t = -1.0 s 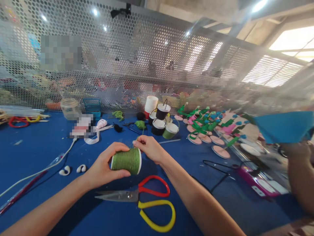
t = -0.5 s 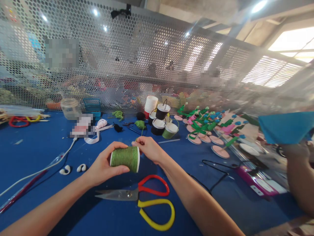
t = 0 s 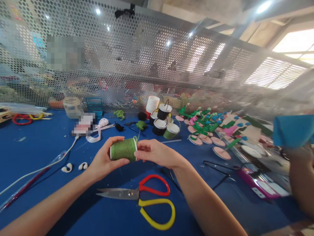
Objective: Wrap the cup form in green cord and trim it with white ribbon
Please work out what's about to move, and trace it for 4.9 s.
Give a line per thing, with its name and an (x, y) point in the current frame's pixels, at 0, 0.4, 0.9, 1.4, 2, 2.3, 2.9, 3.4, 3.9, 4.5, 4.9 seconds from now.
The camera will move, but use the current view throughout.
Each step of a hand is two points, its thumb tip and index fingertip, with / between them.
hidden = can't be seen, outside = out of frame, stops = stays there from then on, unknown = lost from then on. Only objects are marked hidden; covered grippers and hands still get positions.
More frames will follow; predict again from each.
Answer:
white cup wrapped in green cord: (124, 150) (125, 152) (125, 151) (123, 148) (122, 147) (119, 144) (111, 136) (118, 144) (118, 145) (118, 145) (120, 146)
blue hot glue gun: hidden (157, 147) (157, 147) (157, 147) (157, 147) (157, 147) (160, 137) (158, 137) (157, 142) (157, 143) (160, 140)
loose green cord: (139, 136) (145, 134) (140, 135) (139, 135) (138, 133) (141, 131) stops
left hand: (129, 159)/(123, 140) (129, 161)/(126, 143) (128, 160)/(126, 142) (127, 154)/(122, 137) (126, 153)/(121, 139) (125, 149)/(117, 136) (117, 141)/(107, 129) (121, 145)/(116, 134) (121, 146)/(116, 135) (122, 147)/(117, 136) (123, 152)/(119, 137)
right hand: (133, 153)/(135, 156) (159, 130)/(154, 130) (134, 143)/(137, 151) (125, 153)/(127, 149) (139, 132)/(138, 141) (156, 145)/(160, 147) (165, 148)/(162, 144) (156, 148)/(157, 152) (157, 150)/(157, 154) (159, 153)/(158, 155) (161, 150)/(161, 153)

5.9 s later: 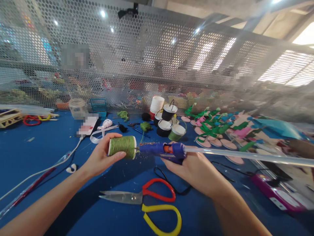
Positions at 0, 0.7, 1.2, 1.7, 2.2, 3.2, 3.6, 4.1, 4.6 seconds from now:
blue hot glue gun: (164, 151) (165, 144) (165, 144) (165, 148) (166, 145) (163, 151) (159, 154) (163, 148) (162, 143)
left hand: (126, 152)/(122, 138) (127, 159)/(125, 142) (126, 161)/(127, 145) (125, 157)/(124, 142) (125, 160)/(125, 145) (127, 154)/(122, 140) (126, 151)/(120, 140) (126, 155)/(121, 140) (126, 160)/(124, 143)
right hand: (166, 156)/(169, 162) (165, 151)/(167, 155) (165, 151)/(167, 155) (166, 155)/(171, 162) (166, 152)/(164, 155) (167, 159)/(168, 166) (165, 161)/(164, 165) (163, 155)/(164, 159) (162, 149)/(158, 150)

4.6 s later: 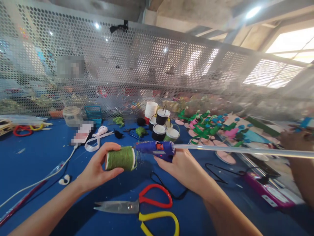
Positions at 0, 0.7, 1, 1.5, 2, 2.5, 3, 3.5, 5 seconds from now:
white cup wrapped in green cord: (120, 159) (101, 137) (103, 138) (106, 140) (113, 145) (115, 149) (122, 161) (125, 167) (122, 161)
blue hot glue gun: (156, 149) (165, 146) (155, 150) (154, 157) stops
loose green cord: (140, 136) (140, 136) (140, 136) (140, 136) (140, 136) (140, 136) (140, 146) (140, 144) (141, 141)
left hand: (122, 167)/(120, 150) (107, 140)/(96, 129) (107, 140)/(98, 131) (111, 143)/(103, 131) (117, 152)/(109, 136) (117, 152)/(114, 141) (124, 158)/(122, 153) (129, 166)/(125, 158) (125, 167)/(121, 150)
right hand: (157, 155)/(153, 156) (159, 149)/(163, 153) (150, 151)/(155, 158) (159, 152)/(161, 159) (180, 165)/(180, 173) (138, 139)/(130, 155) (137, 147)/(139, 149) (134, 149)/(138, 151) (146, 136)/(145, 142)

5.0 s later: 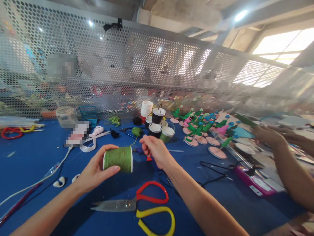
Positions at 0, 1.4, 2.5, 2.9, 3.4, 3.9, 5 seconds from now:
white cup wrapped in green cord: (118, 160) (121, 160) (124, 171) (125, 171) (123, 167) (119, 163) (116, 161)
loose green cord: (137, 140) (135, 141) (133, 149) (132, 140) (134, 141) hidden (129, 129)
left hand: (122, 166)/(118, 150) (125, 165)/(122, 149) (129, 167)/(125, 164) (128, 177)/(128, 155) (128, 172)/(126, 157) (121, 166)/(122, 153) (119, 164)/(119, 150)
right hand: (142, 135)/(141, 141) (125, 163)/(125, 160) (129, 143)/(130, 147) (117, 150)/(122, 155) (145, 140)/(138, 134) unknown

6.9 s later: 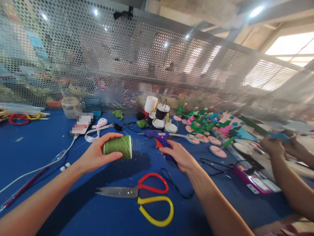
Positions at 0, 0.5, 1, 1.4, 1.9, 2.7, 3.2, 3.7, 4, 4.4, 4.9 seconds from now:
white cup wrapped in green cord: (118, 147) (118, 148) (119, 148) (120, 150) (121, 151) (120, 150) (118, 148) (119, 148) (120, 150) (122, 152) (123, 152)
blue hot glue gun: (158, 138) (161, 150) (159, 153) (160, 152) (160, 151) (159, 154) (158, 157) (160, 156) (161, 154) (161, 151) (161, 150)
left hand: (123, 153)/(123, 138) (123, 150)/(122, 140) (124, 151)/(122, 140) (124, 155)/(124, 141) (123, 159)/(126, 143) (123, 156)/(124, 142) (123, 152)/(122, 139) (122, 154)/(122, 140) (122, 157)/(124, 142) (122, 160)/(127, 146) (123, 160)/(128, 147)
right hand: (158, 149)/(160, 148) (156, 158)/(155, 161) (157, 158)/(155, 163) (157, 158)/(154, 160) (157, 157)/(155, 159) (158, 158)/(155, 161) (158, 161)/(154, 165) (157, 161)/(154, 163) (157, 159)/(155, 162) (158, 156)/(156, 160) (157, 156)/(155, 158)

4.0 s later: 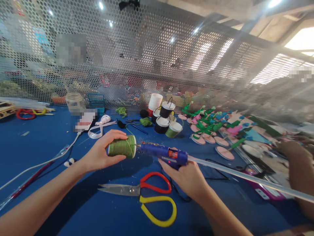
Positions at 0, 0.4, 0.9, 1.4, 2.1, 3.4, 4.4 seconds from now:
white cup wrapped in green cord: (123, 147) (125, 149) (126, 149) (121, 145) (120, 141) (133, 163) (129, 166)
blue hot glue gun: (165, 153) (165, 150) (165, 149) (164, 154) (161, 141) hidden (159, 154)
loose green cord: (141, 128) (141, 128) (141, 128) (141, 128) (141, 128) (136, 133) (149, 134)
left hand: (124, 154)/(127, 139) (125, 157)/(130, 144) (125, 158)/(131, 145) (124, 151)/(125, 137) (123, 146)/(121, 132) (128, 174)/(141, 160) (133, 167)/(133, 154)
right hand: (161, 158)/(158, 161) (161, 155)/(159, 158) (161, 155)/(158, 157) (161, 159)/(158, 162) (158, 144)/(163, 150) (137, 143)/(133, 142) (148, 123)/(149, 125)

